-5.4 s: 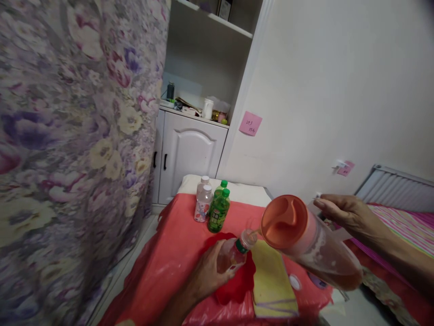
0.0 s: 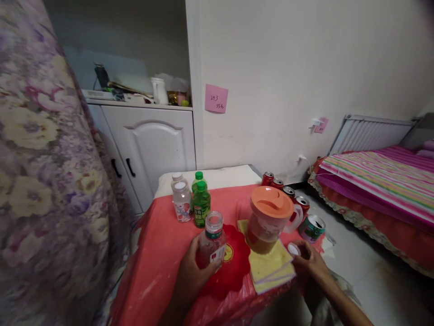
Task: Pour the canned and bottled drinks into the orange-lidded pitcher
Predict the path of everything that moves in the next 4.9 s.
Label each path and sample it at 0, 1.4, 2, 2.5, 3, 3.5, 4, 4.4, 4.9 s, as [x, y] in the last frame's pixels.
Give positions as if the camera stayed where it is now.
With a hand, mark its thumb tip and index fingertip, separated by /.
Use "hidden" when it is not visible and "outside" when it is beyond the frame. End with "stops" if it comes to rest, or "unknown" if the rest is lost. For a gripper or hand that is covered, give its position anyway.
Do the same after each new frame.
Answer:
clear bottle with green-trimmed label: [212, 244] [220, 252] [224, 254] [223, 254] stops
white bottle cap: [294, 249] [239, 246] [237, 233] [236, 238] [233, 232] stops
left hand: [218, 256]/[208, 236] [224, 269]/[219, 239] [226, 273]/[222, 241] unknown
right hand: [291, 253]/[293, 247] [239, 258]/[234, 237] [239, 244]/[229, 224] [245, 240]/[226, 239] [226, 247]/[236, 232] [225, 247]/[231, 231] [226, 244]/[225, 221] [227, 242]/[230, 229] [224, 245]/[230, 226]

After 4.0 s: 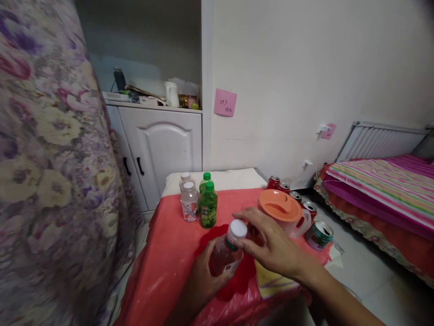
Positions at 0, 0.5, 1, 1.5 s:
right hand: [235, 243]/[233, 221] [236, 241]/[238, 229] [233, 244]/[238, 226] [231, 243]/[230, 225]

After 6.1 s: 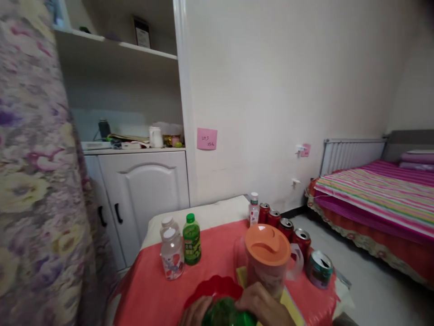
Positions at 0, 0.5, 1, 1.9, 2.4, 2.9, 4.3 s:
green plastic bottle: [225, 314] [226, 319] [226, 323] outside outside outside [201, 310]
green bottle cap: hidden hidden [252, 317] [254, 323] [251, 322] [254, 322] [304, 301]

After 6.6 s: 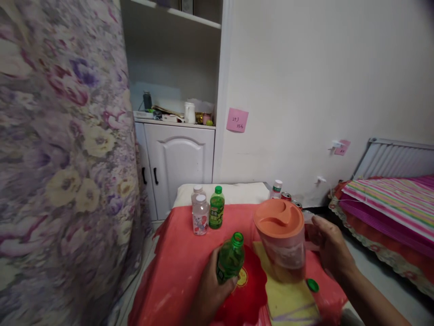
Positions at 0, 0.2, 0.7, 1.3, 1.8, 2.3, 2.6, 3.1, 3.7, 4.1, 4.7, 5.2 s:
clear pitcher with orange lid: hidden [284, 243] [283, 248] [287, 246] [288, 244] [289, 242] [289, 243] [290, 242] [292, 241] stops
left hand: [237, 276]/[231, 249] [237, 278]/[232, 249] [238, 281]/[234, 249] [240, 285]/[236, 253] stops

